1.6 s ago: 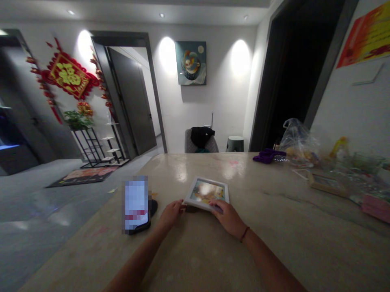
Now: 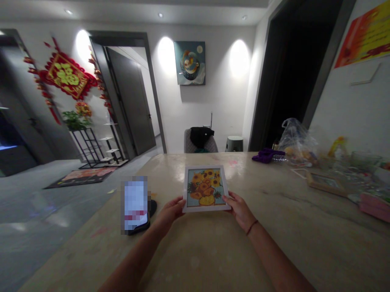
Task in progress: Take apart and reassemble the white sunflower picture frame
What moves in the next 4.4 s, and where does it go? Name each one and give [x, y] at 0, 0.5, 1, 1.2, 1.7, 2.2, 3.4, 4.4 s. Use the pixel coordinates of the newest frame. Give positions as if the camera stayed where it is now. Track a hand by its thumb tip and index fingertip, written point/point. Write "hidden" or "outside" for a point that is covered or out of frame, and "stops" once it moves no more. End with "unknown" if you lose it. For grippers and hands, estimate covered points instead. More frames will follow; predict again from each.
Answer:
white picture frame: [205, 189] [206, 195] [205, 199] [205, 199] [205, 199] [204, 198] [194, 201] [208, 215]
sunflower picture: [205, 188] [206, 194] [205, 198] [205, 198] [205, 198] [204, 197] hidden hidden
brown backing board with stand: hidden hidden hidden hidden hidden hidden [198, 192] [208, 209]
left hand: [187, 201]/[190, 200] [188, 205]/[191, 205] [184, 202]/[183, 206] [176, 191]/[176, 212] [173, 192]/[175, 214] [189, 208]/[186, 207] [195, 203]/[191, 205] [193, 211]/[194, 214]
right hand: [223, 196]/[221, 192] [224, 201]/[223, 203] [224, 193]/[227, 203] [239, 184]/[238, 204] [236, 188]/[239, 209] [223, 200]/[224, 203] [212, 203]/[212, 203] [213, 207]/[217, 198]

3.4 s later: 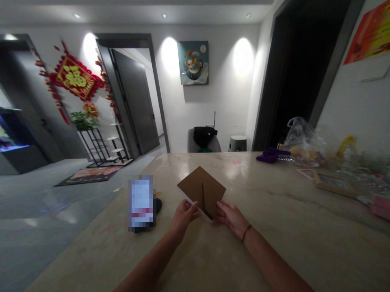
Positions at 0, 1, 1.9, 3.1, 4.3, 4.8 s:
white picture frame: [199, 200] [212, 214] [213, 213] [214, 211] [219, 203] [216, 205]
brown backing board with stand: [202, 191] [212, 208] [213, 207] [212, 205] [203, 198] [191, 191]
left hand: [200, 202]/[195, 203] [198, 210]/[198, 213] [198, 210]/[199, 209] [198, 209]/[199, 210] [189, 200]/[192, 199] [176, 194]/[178, 193]
right hand: [216, 202]/[216, 202] [218, 207]/[221, 197] [219, 205]/[221, 198] [218, 205]/[221, 199] [231, 198]/[231, 192] [233, 198]/[232, 195]

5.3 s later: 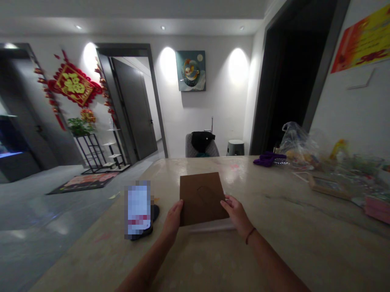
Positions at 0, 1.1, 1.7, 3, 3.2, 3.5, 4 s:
white picture frame: [211, 226] [209, 217] [211, 214] [212, 215] [212, 216] [212, 217] [209, 221]
brown backing board with stand: [203, 198] [255, 208] stops
right hand: [221, 200]/[220, 196] [229, 207]/[231, 210] [231, 204]/[228, 203] [231, 203]/[227, 201] [230, 203]/[226, 200] [230, 203]/[227, 201] [223, 203]/[224, 196]

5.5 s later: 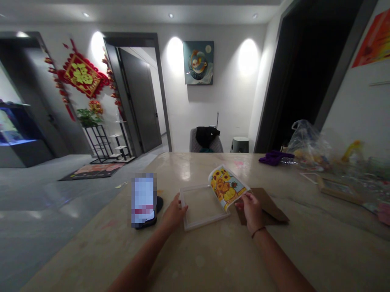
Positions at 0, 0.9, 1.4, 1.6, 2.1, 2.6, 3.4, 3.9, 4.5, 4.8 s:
white picture frame: [204, 207] [206, 210] [206, 210] [206, 210] [204, 209] [207, 210] [208, 208] [212, 209] [208, 207] [211, 208]
sunflower picture: [227, 187] [227, 179] [206, 184] [209, 189] [214, 197] [206, 207] stops
brown backing board with stand: [261, 206] [261, 206] [261, 206] [261, 206] [261, 206] [261, 206] [261, 206] [257, 205] [228, 205] [221, 206]
left hand: [186, 206]/[180, 193] [201, 203]/[203, 201] [194, 198]/[193, 193] [194, 197]/[194, 193] [184, 208]/[180, 208] [192, 209]/[190, 211] [197, 212]/[192, 205] [200, 236]/[193, 205] [201, 227]/[196, 206] [202, 225]/[202, 207]
right hand: [242, 193]/[242, 194] [240, 187]/[240, 187] [230, 192]/[229, 189] [232, 191]/[231, 189] [237, 196]/[237, 195] [229, 205]/[227, 204] [225, 208]/[225, 201] [259, 204]/[262, 197] [230, 203]/[228, 199] [223, 205]/[221, 200]

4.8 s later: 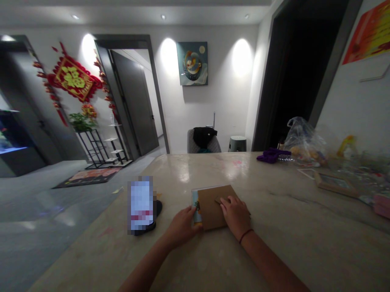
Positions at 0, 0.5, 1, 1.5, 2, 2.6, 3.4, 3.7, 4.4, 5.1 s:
white picture frame: [211, 209] [215, 210] [215, 211] [215, 211] [215, 211] [215, 210] [217, 209] [218, 206] [214, 199] [211, 195]
brown backing board with stand: [221, 207] [219, 209] [218, 207] [217, 206] [217, 207] [215, 207] [217, 207] [218, 203] [214, 197] [211, 194]
left hand: [202, 227]/[202, 209] [206, 229]/[204, 210] [207, 234]/[205, 213] [208, 232]/[204, 209] [209, 232]/[201, 205] [208, 233]/[205, 214] [207, 230]/[205, 212] [204, 223]/[201, 212] [200, 217]/[196, 211] [190, 205]/[184, 187]
right hand: [223, 205]/[221, 200] [221, 207]/[218, 202] [221, 205]/[218, 200] [220, 205]/[217, 200] [220, 206]/[217, 201] [218, 211]/[225, 195] [220, 208]/[223, 197] [228, 210]/[230, 201] [229, 215]/[225, 201] [236, 196]/[235, 180]

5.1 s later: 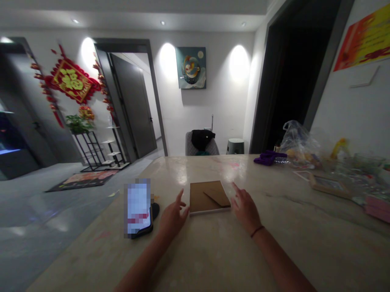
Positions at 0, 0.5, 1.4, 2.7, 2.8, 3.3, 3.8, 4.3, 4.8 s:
white picture frame: [209, 198] [209, 198] [218, 192] [205, 200] [208, 201] [208, 199] stops
brown backing board with stand: [209, 196] [209, 196] [214, 187] hidden hidden hidden hidden hidden hidden
left hand: [187, 208]/[182, 190] [185, 214]/[181, 191] [205, 221]/[209, 213] [189, 208]/[189, 206] [198, 219]/[192, 211] [196, 218]/[192, 205] unknown
right hand: [234, 198]/[232, 182] [244, 210]/[237, 186] [219, 201]/[220, 194] [220, 214]/[220, 207] [222, 216]/[225, 212] [222, 215]/[224, 210] [236, 189]/[237, 212] [227, 199]/[228, 209] [224, 202]/[224, 200]

